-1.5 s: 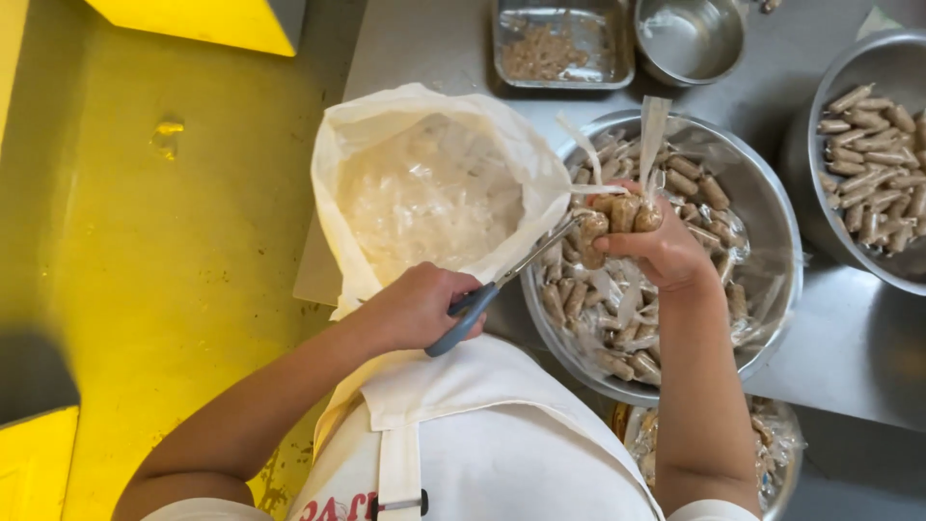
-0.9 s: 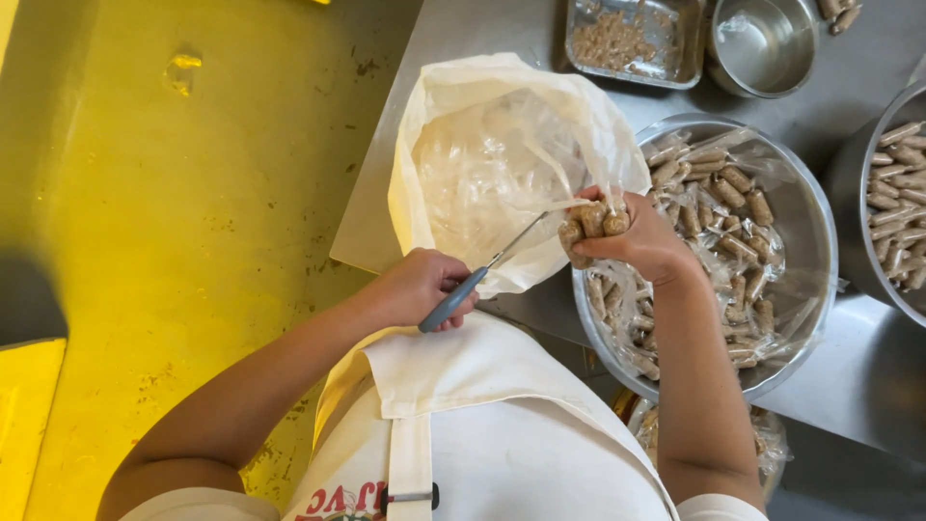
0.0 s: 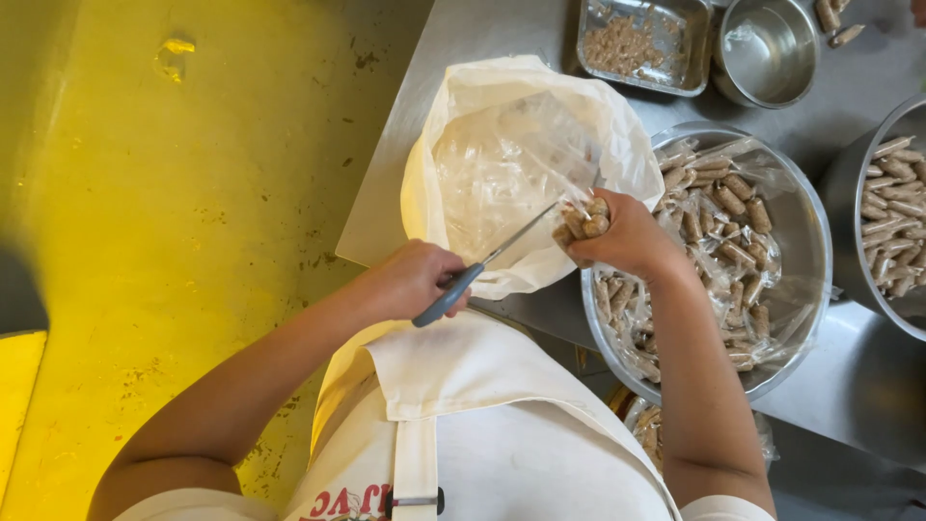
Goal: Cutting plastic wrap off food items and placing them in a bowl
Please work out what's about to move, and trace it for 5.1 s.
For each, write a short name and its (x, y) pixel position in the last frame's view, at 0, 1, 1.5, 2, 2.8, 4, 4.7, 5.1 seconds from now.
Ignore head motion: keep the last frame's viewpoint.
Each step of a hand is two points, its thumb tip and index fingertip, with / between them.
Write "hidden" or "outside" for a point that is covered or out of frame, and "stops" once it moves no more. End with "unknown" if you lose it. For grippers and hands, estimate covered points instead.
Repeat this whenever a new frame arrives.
blue-gray handled scissors: (479, 266) (474, 254) (532, 285) (523, 282) (526, 270) (493, 245) (476, 258) (462, 247)
bunch of small wrapped sausages: (582, 224) (553, 229) (641, 154) (649, 166) (621, 173) (610, 174) (555, 199) (906, 188)
left hand: (466, 307)/(460, 302) (467, 290)/(467, 290) (533, 318)/(532, 336) (529, 309)/(530, 325) (531, 306)/(528, 312) (501, 280)/(500, 288) (479, 290)/(474, 295) (469, 275)/(468, 280)
right hand: (569, 267)/(570, 224) (549, 261)/(547, 226) (650, 143)/(642, 118) (654, 156)/(657, 131) (624, 159)/(628, 136) (592, 171)/(622, 150) (534, 210)/(550, 177) (896, 205)/(890, 191)

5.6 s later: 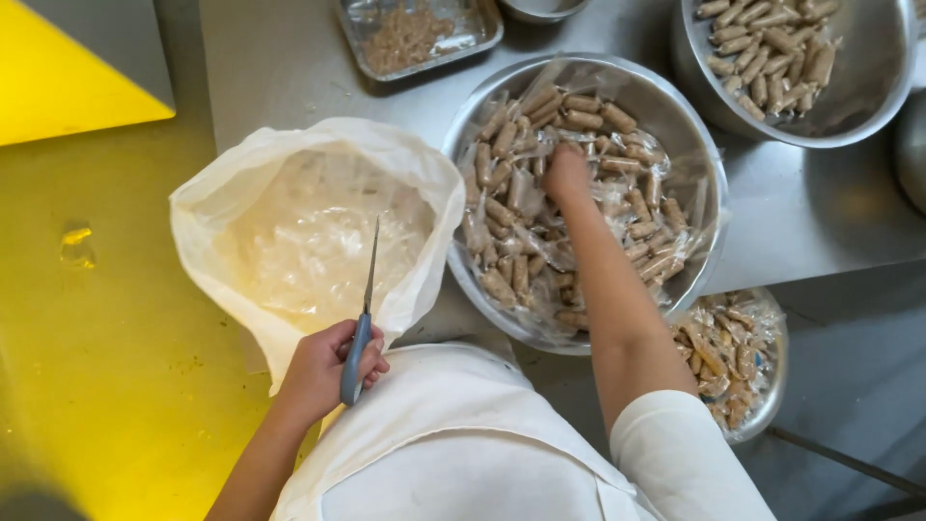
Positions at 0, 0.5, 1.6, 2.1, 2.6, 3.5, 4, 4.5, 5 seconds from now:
blue-gray handled scissors: (365, 317) (418, 300) (444, 301) (454, 298) (443, 303) (335, 338) (329, 335) (336, 342) (328, 336)
bunch of small wrapped sausages: hidden hidden (635, 201) (646, 220) (533, 179) (399, 236) (392, 245) (394, 213) (391, 243)
left hand: (381, 346)/(381, 339) (434, 327)/(431, 321) (462, 326)/(456, 316) (472, 325)/(466, 315) (454, 344)/(436, 327) (344, 379)/(340, 383) (335, 377)/(335, 382) (338, 385)/(336, 373) (330, 375)/(332, 372)
right hand: (546, 173)/(559, 156) (594, 182)/(609, 153) (629, 217)/(645, 196) (639, 246)/(642, 219) (508, 223)/(518, 182) (406, 272)/(406, 236) (413, 269)/(400, 243) (411, 233)/(405, 208) (410, 234)/(399, 228)

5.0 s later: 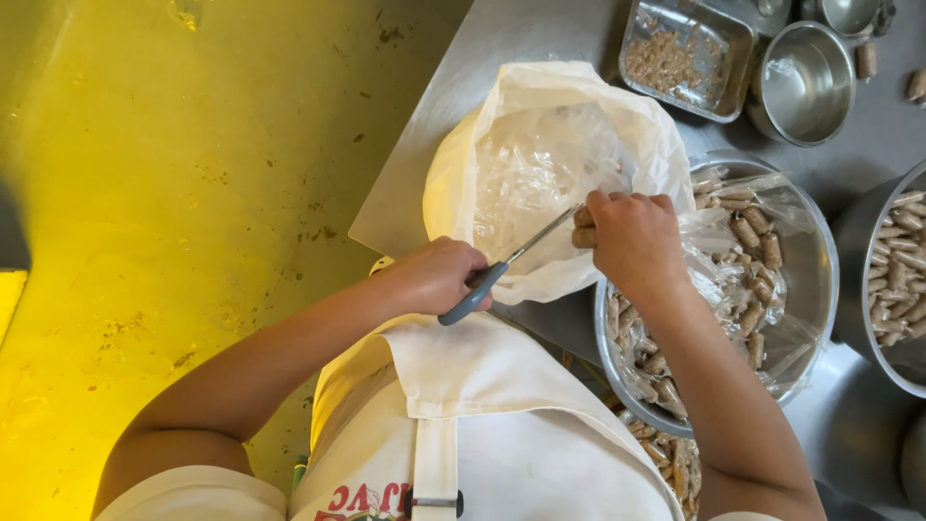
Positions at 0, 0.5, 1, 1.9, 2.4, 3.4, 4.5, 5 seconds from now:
blue-gray handled scissors: (502, 266) (527, 254) (576, 280) (565, 274) (562, 271) (521, 276) (506, 238) (556, 260)
bunch of small wrapped sausages: (584, 226) (680, 161) (702, 155) (679, 182) (671, 193) (673, 215) outside hidden
left hand: (486, 300)/(478, 296) (524, 299)/(523, 303) (582, 317)/(579, 328) (573, 308)/(570, 320) (566, 301)/(564, 314) (517, 324)/(507, 308) (509, 272)/(502, 278) (559, 291)/(552, 289)
right hand: (610, 231)/(601, 219) (642, 188)/(665, 181) (713, 146)/(697, 125) (697, 169)/(684, 157) (680, 180)/(671, 172) (659, 208)/(663, 192) outside (691, 268)/(688, 272)

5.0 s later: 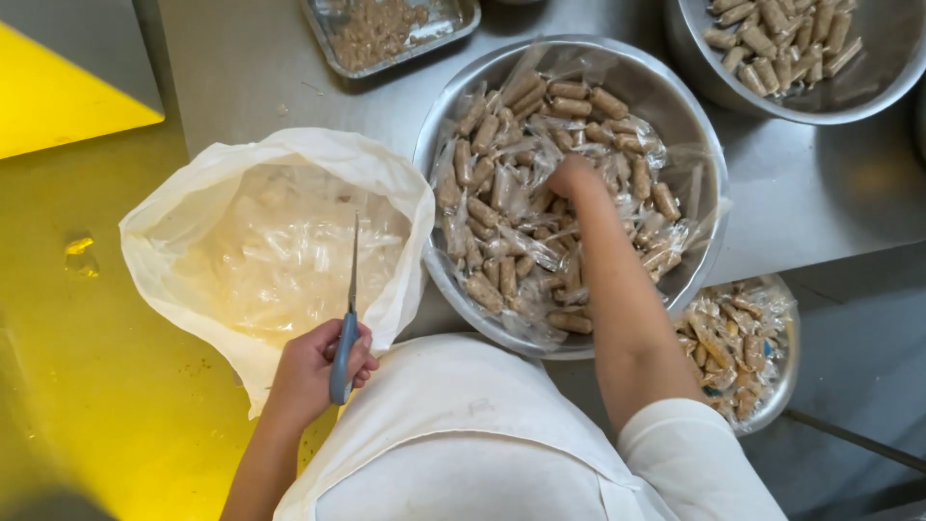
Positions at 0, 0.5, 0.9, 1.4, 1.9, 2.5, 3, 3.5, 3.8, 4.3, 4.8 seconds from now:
blue-gray handled scissors: (350, 316) (383, 301) (393, 301) (387, 299) (399, 295) (396, 310) (322, 354) (316, 362) (292, 363) (301, 359) (245, 355)
bunch of small wrapped sausages: hidden (667, 112) (622, 132) (618, 156) (657, 96) (487, 168) (395, 226) (361, 245) (362, 261) (359, 272) (348, 264)
left hand: (370, 341)/(371, 339) (399, 330)/(399, 324) (410, 329)/(407, 322) (411, 326)/(403, 317) (421, 325)/(412, 313) (402, 352)/(388, 331) (332, 397)/(324, 393) (320, 409)/(312, 400) (303, 410)/(300, 404) (304, 402)/(303, 399) (263, 391)/(272, 392)
right hand: (559, 176)/(565, 177) (657, 133)/(710, 54) (609, 161)/(619, 140) (619, 165)/(637, 140) (641, 115)/(663, 99) (478, 213)/(473, 157) (400, 273)/(386, 220) (364, 296)/(354, 235) (375, 306)/(351, 255) (370, 322)/(340, 259) (359, 303)/(336, 259)

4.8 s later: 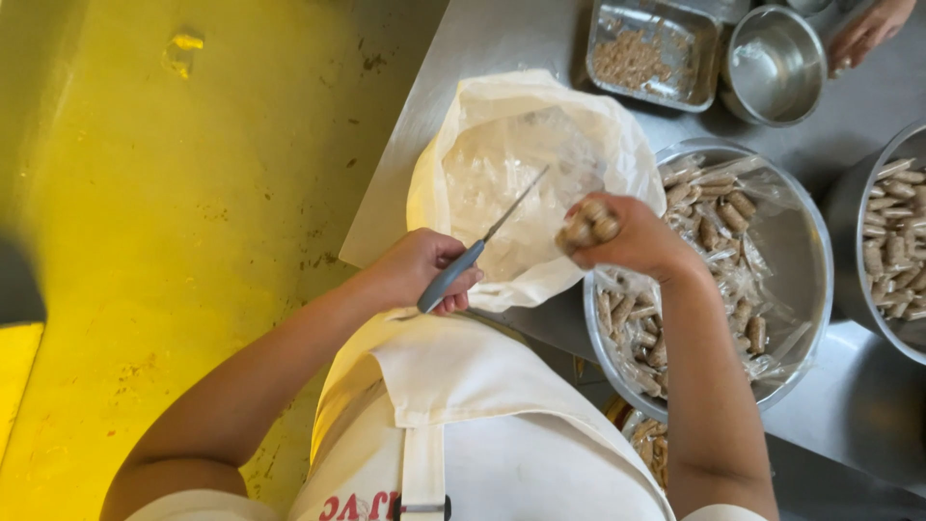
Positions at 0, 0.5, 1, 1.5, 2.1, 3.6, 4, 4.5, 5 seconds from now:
blue-gray handled scissors: (480, 245) (551, 295) (537, 286) (533, 273) (528, 279) (537, 272) (590, 278) (607, 284) (603, 287)
bunch of small wrapped sausages: (586, 227) (678, 160) (658, 177) (634, 190) (646, 186) hidden hidden hidden hidden
bunch of small wrapped sausages: hidden hidden hidden hidden hidden hidden hidden (866, 329) (736, 321)
left hand: (481, 282)/(476, 286) (555, 328)/(554, 340) (541, 321)/(540, 333) (537, 309)/(536, 320) (533, 311)/(531, 322) (545, 300)/(540, 306) (597, 304)/(592, 308) (617, 312)/(607, 316) (612, 315)/(605, 314)
right hand: (576, 261)/(572, 216) (685, 147)/(685, 125) (661, 167)/(667, 141) (630, 180)/(644, 151) (647, 176)/(653, 159) (715, 311)/(726, 315) (734, 306)/(755, 316) (841, 324)/(878, 306) (724, 331)/(740, 322)

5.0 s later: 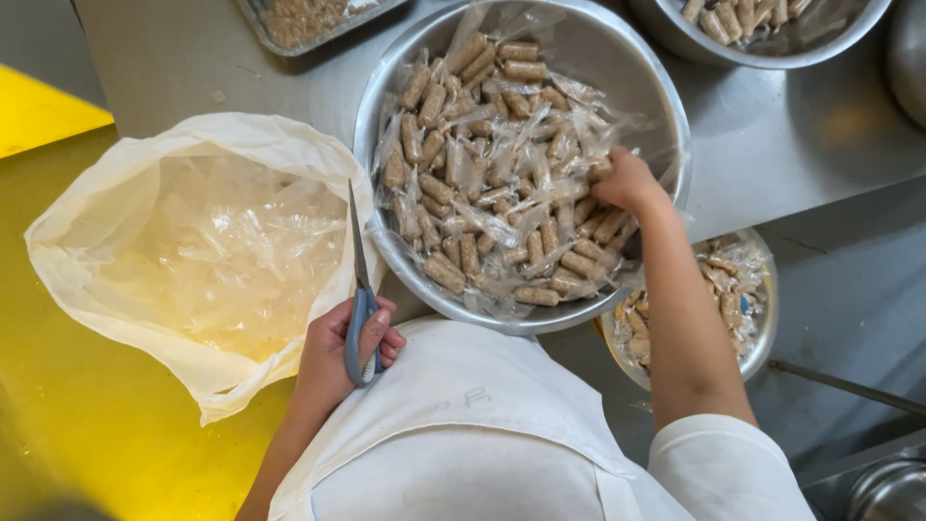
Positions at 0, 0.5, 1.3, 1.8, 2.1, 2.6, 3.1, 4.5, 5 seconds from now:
blue-gray handled scissors: (362, 291) (369, 287) (325, 317) (254, 358) (231, 365) (244, 362) (175, 411) (231, 382) (214, 379)
bunch of small wrapped sausages: (602, 171) (570, 196) (394, 194) (280, 247) (273, 262) (316, 243) (240, 173) (268, 221) (245, 214)
left hand: (385, 313)/(390, 309) (390, 309)/(394, 305) (337, 363)/(328, 338) (262, 408)/(260, 392) (246, 416)/(251, 403) (254, 409)/(257, 401) (183, 454)/(223, 437) (236, 424)/(271, 431) (228, 416)/(260, 424)
right hand: (596, 190)/(609, 167) (569, 211)/(560, 194) (391, 243)/(372, 202) (293, 289)/(257, 254) (285, 299)/(262, 266) (333, 268)/(331, 244) (214, 173)/(212, 149) (301, 225)/(231, 140) (269, 207)/(216, 157)

